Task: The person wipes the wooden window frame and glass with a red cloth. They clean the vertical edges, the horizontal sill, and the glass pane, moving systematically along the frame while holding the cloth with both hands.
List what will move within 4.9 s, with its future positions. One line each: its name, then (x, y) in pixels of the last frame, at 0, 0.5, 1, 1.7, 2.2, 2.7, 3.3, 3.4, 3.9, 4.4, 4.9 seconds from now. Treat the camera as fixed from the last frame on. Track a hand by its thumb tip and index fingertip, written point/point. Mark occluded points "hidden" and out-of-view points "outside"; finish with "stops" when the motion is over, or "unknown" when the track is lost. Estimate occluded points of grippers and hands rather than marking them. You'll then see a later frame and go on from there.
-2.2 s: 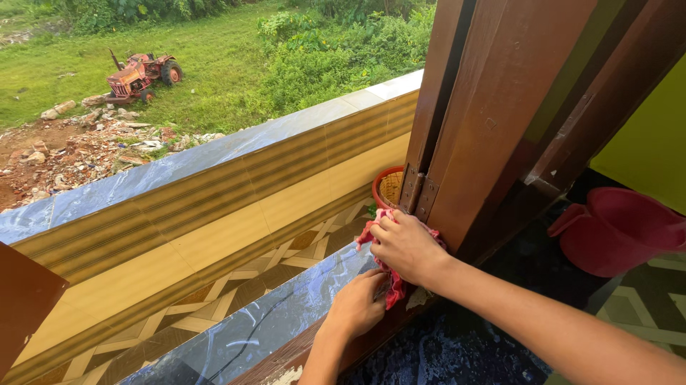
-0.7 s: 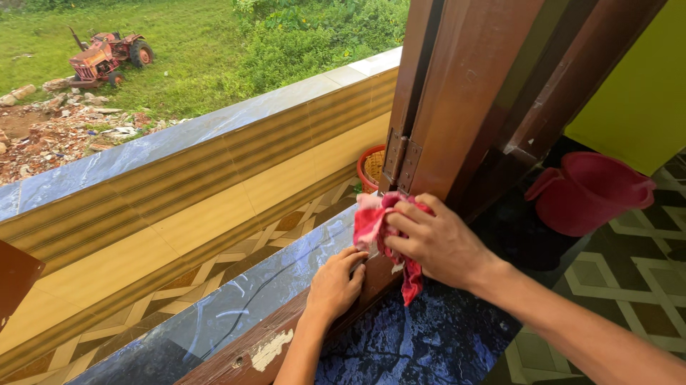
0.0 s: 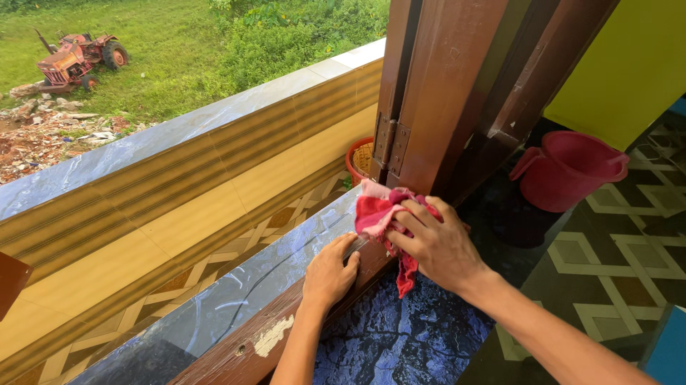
red cloth: (388, 219) (393, 184) (389, 203) (399, 145) (394, 196) (415, 125) (438, 153) (447, 149) (456, 188) (487, 165) (522, 141)
left hand: (357, 254)/(354, 235) (357, 256)/(354, 236) (357, 255)/(355, 233) (356, 257)/(353, 235) (356, 257)/(354, 235) (356, 256)/(354, 232) (388, 229)/(385, 199) (401, 218)/(394, 188) (428, 190)/(416, 159) (450, 167)/(426, 145) (456, 164)/(433, 139)
right hand: (406, 241)/(390, 230) (411, 207)/(398, 193) (414, 228)/(395, 217) (407, 175)/(394, 157) (423, 220)/(404, 208) (403, 178)/(410, 139) (441, 190)/(467, 157) (446, 186)/(480, 147) (444, 218)/(469, 182) (466, 214)/(492, 148) (497, 190)/(527, 121)

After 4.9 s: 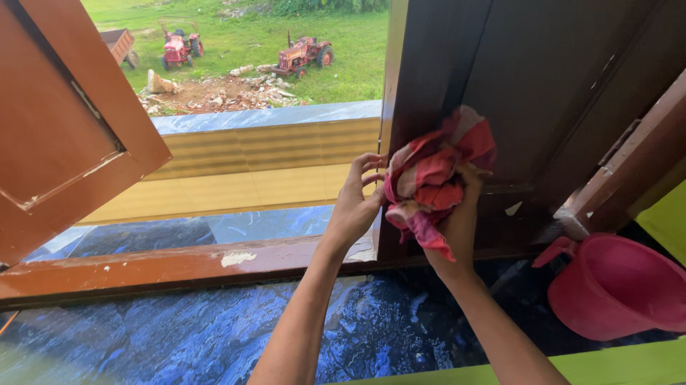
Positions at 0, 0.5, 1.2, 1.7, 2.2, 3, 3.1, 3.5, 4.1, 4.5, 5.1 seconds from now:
red cloth: (434, 180) (462, 148) (456, 149) (438, 209) (462, 109) (454, 148) (470, 108) (464, 97) (444, 194) (449, 142) (450, 151)
brown wooden window shutter: (541, 102) (541, 102) (541, 102) (541, 102) (541, 102) (541, 102) (541, 102) (527, 47) (500, 40) (499, 21) (502, 24)
left hand: (390, 184)/(380, 157) (389, 179)/(376, 156) (411, 160)/(386, 123) (410, 161)/(385, 124) (403, 161)/(376, 124) (400, 165)/(377, 128) (400, 164)/(377, 127) (400, 165)/(377, 127) (412, 166)/(387, 119) (411, 168)/(373, 120) (422, 169)/(376, 122)
right hand: (394, 211)/(449, 165) (467, 159)/(462, 156) (451, 151)/(443, 146) (436, 208)/(430, 207) (456, 121)/(453, 118) (448, 157)/(442, 154) (462, 123)/(452, 124) (454, 104)/(455, 89) (445, 188)/(438, 179) (442, 141)/(431, 144) (432, 126)/(423, 135)

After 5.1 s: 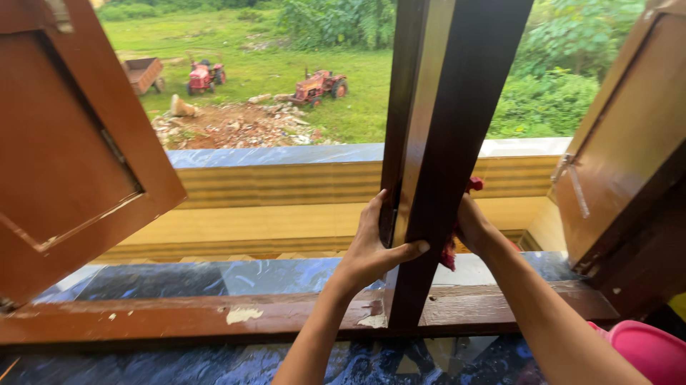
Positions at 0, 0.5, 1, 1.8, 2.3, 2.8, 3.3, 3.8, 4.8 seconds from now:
red cloth: (459, 219) (447, 270) (480, 274) (469, 283) (482, 281) (475, 284) (479, 249) (513, 164) (511, 140)
left hand: (424, 249)/(383, 189) (447, 246)/(401, 182) (515, 220)/(456, 171) (507, 213)/(452, 165) (508, 205)/(457, 162) (511, 210)/(452, 162) (505, 212)/(455, 169) (501, 212)/(454, 173) outside
right hand: (441, 192)/(431, 200) (452, 268)/(445, 264) (475, 285)/(470, 289) (462, 287)/(454, 288) (474, 289)/(467, 288) (467, 289)/(460, 289) (475, 263)/(468, 261) (501, 192)/(500, 188) (504, 171)/(496, 170)

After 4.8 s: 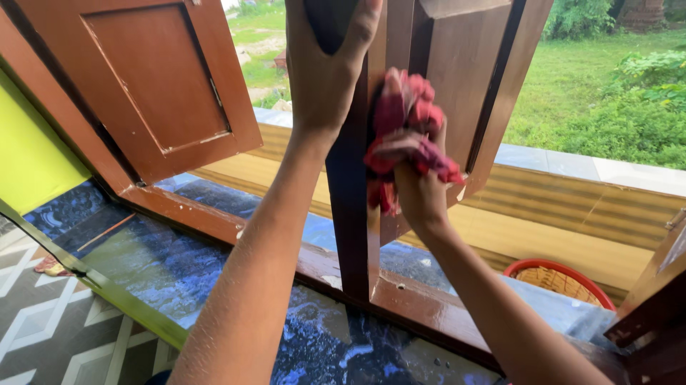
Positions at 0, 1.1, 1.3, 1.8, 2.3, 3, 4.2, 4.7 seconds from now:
red cloth: (405, 134) (402, 139) (413, 69) (403, 156) (414, 45) (410, 99) (399, 142) (418, 79)
right hand: (395, 160)/(384, 156) (391, 153)/(383, 157) (397, 94)/(383, 101) (394, 170)/(387, 167) (401, 71)/(389, 73) (397, 105)/(399, 86) (386, 166)/(378, 166) (403, 117)/(386, 119)

